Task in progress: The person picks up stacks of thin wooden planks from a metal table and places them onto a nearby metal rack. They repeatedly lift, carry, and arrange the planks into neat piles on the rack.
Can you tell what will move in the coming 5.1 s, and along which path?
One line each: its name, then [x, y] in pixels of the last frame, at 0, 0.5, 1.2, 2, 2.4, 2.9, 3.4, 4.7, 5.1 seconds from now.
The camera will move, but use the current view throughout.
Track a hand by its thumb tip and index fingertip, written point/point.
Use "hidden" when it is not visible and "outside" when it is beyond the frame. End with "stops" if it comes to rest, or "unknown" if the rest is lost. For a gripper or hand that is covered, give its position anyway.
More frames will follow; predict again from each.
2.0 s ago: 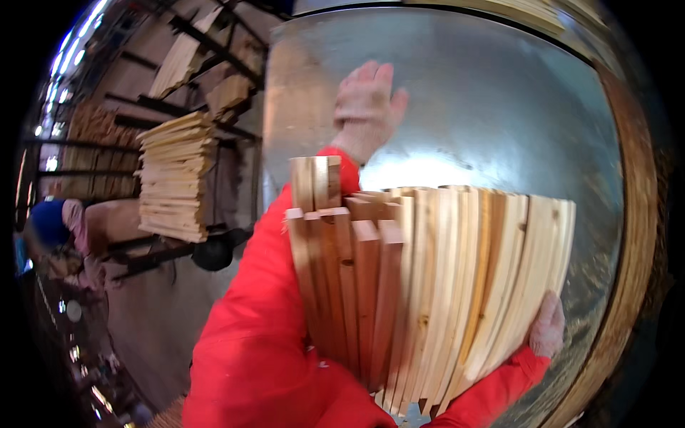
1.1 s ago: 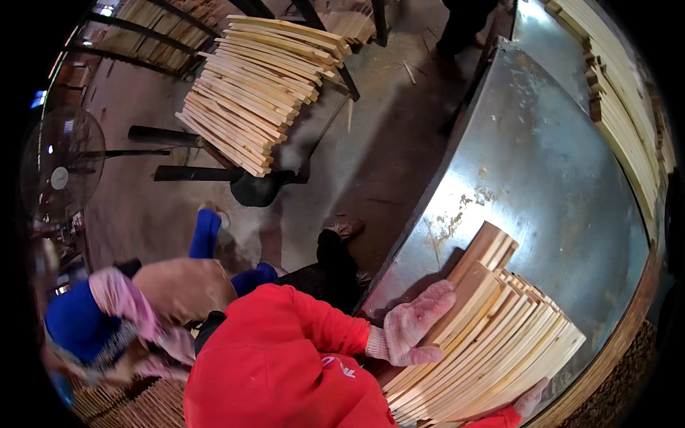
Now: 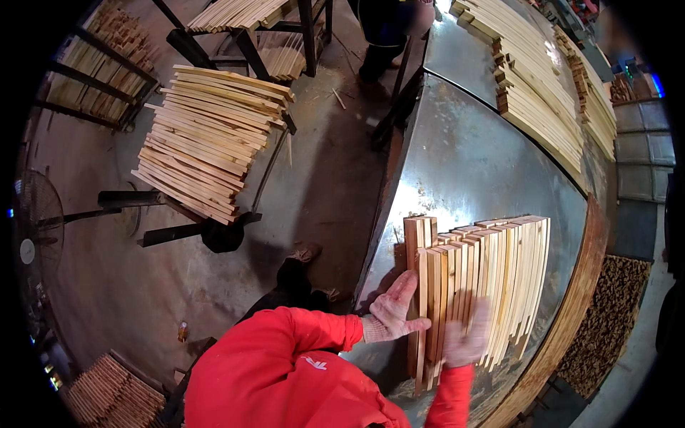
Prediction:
stack of thin wooden planks: [478, 291] [464, 283] [468, 301] [297, 304] stops
black metal cart loaded with planks: [211, 144] [211, 144] [211, 144] [185, 131] [205, 127] [197, 135] [159, 153] [170, 138] [159, 144]
left hand: [426, 322]/[413, 274] [371, 289]/[378, 267] [176, 258]/[183, 259] [102, 174]/[116, 174] [125, 168]/[133, 178] [118, 179]/[134, 188] [106, 207]/[109, 207] [96, 170]/[97, 175] [85, 128]/[94, 127]
right hand: [451, 319]/[484, 299] [414, 319]/[442, 302] [418, 321]/[454, 309] [125, 213]/[133, 206] [140, 198]/[137, 213] [138, 201]/[136, 213] [121, 209]/[120, 228] [98, 193]/[101, 203] [182, 124]/[191, 97]

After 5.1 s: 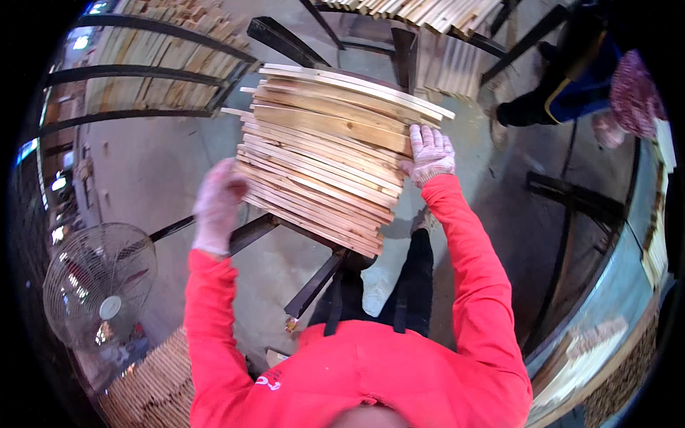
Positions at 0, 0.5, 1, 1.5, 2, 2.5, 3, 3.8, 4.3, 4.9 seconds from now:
flat pale wooden plank: [334, 126] [336, 158] [329, 166] [327, 163] [318, 179] [305, 177] [348, 115] hidden hidden hidden
left hand: [220, 175]/[234, 168] [335, 150]/[339, 154] [327, 156]/[329, 170] [323, 155]/[327, 154] [306, 183]/[315, 159] [306, 173]/[315, 169] [355, 110]/[355, 117] [488, 207]/[484, 206] [525, 203]/[519, 204] [631, 196]/[617, 157]
right hand: [403, 163]/[415, 129] [401, 187]/[401, 162] [380, 133]/[366, 118] [384, 126]/[376, 115] [381, 123]/[365, 107] [378, 118]/[367, 99] [393, 153]/[390, 132] [489, 241]/[487, 238] [523, 251]/[521, 249] [569, 285]/[571, 280]

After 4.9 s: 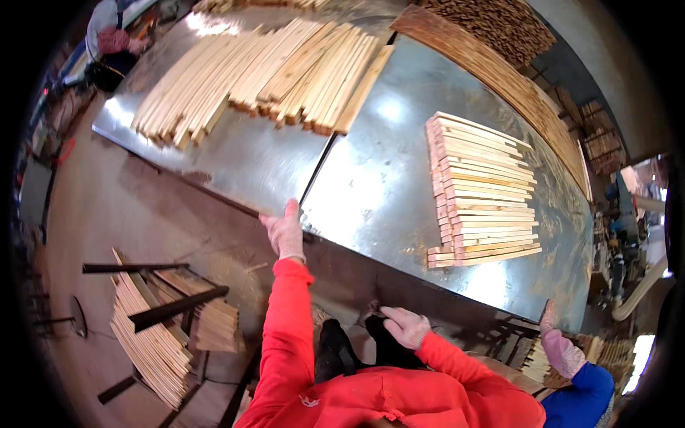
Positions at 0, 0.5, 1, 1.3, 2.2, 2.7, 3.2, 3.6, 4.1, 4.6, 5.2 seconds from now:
loose pile of pale planks: [257, 80] [257, 80] [265, 76] [259, 79] [254, 94] [227, 91] [219, 88] stops
metal-topped table: [252, 134] [252, 134] [252, 134] [252, 134] [252, 134] [252, 134] [256, 96] [253, 85] [256, 78] [252, 124] [286, 155]
left hand: [291, 202]/[255, 219] [327, 184]/[297, 160] [354, 117]/[346, 100] [341, 109]/[337, 96] [240, 71]/[225, 60] [198, 75]/[184, 66] [210, 224]/[200, 218] [217, 193]/[208, 195] [197, 193]/[211, 192] [197, 200]/[209, 195] [222, 216]/[230, 216]
right hand: [388, 322]/[386, 308] [482, 302]/[480, 291] [451, 243]/[446, 227] [372, 121]/[376, 122] [305, 92]/[334, 93] [273, 100]/[294, 88] [283, 194]/[280, 175] [289, 197]/[284, 177] [299, 215]/[291, 200] [304, 222]/[296, 204] [285, 253]/[279, 215]

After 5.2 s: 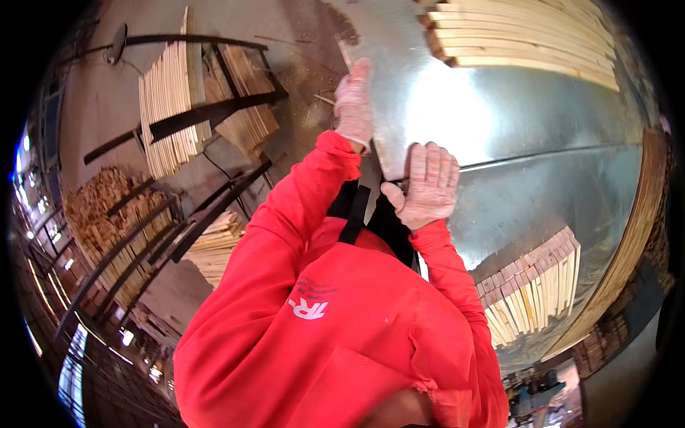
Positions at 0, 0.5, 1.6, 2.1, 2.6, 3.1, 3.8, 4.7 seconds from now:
metal-topped table: [482, 91] [434, 43] [441, 39] [439, 50] [439, 43] [439, 43] [427, 69] [429, 41]
left hand: [357, 69]/[366, 72] [397, 121]/[409, 124] [409, 127]/[414, 127] [404, 119]/[406, 122] [377, 168]/[370, 159] [389, 123]/[379, 113] [398, 97]/[402, 104] [390, 116]/[409, 94]
right hand: [387, 182]/[419, 145] [395, 181]/[409, 145] [409, 183]/[429, 145] [404, 179]/[419, 138] [396, 154]/[419, 126] [395, 152]/[428, 140] [418, 167]/[431, 151] [425, 204]/[451, 222]

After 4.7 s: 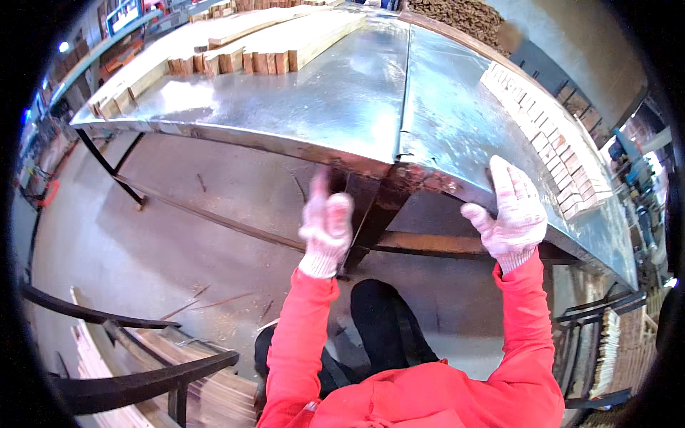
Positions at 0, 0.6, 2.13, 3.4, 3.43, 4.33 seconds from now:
metal-topped table: [273, 91] [278, 84] [298, 69] [349, 123] stops
left hand: [326, 210]/[314, 182] [326, 209]/[311, 194] [309, 219]/[304, 198] [340, 228]/[332, 211] [339, 229]/[330, 212] outside
right hand: [467, 205]/[498, 160] [375, 229]/[374, 184] [348, 206]/[347, 175] [355, 219]/[372, 188] [353, 218]/[374, 184] outside/[458, 413]

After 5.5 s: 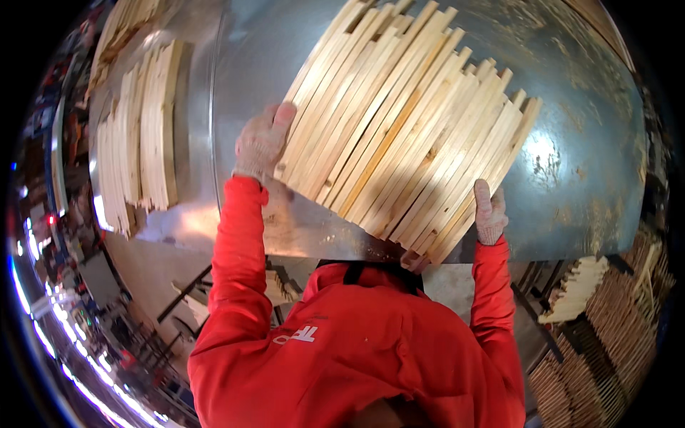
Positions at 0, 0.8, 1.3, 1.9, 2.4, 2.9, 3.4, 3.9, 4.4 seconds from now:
stack of thin wooden planks: [401, 134] [360, 180] stops
thin wooden strip: hidden hidden [318, 194] [338, 251] [254, 285] [225, 190] hidden hidden hidden
small bunch of wooden planks: hidden hidden hidden hidden hidden [320, 205] [320, 205] [323, 211] [306, 268]
left hand: [291, 110]/[280, 109] [233, 254]/[215, 251] [299, 274]/[293, 269] [290, 334]/[335, 313] [289, 331]/[294, 301] [234, 238]/[228, 230] [236, 285]/[234, 273] [313, 282]/[308, 273] [314, 323]/[305, 310]
right hand: [481, 182]/[483, 173] [472, 151]/[477, 127] [303, 68]/[314, 44] [274, 42]/[278, 41] [313, 55]/[337, 29] [334, 63]/[351, 37] [320, 73]/[329, 46] [315, 79]/[325, 63] [300, 144]/[287, 144]

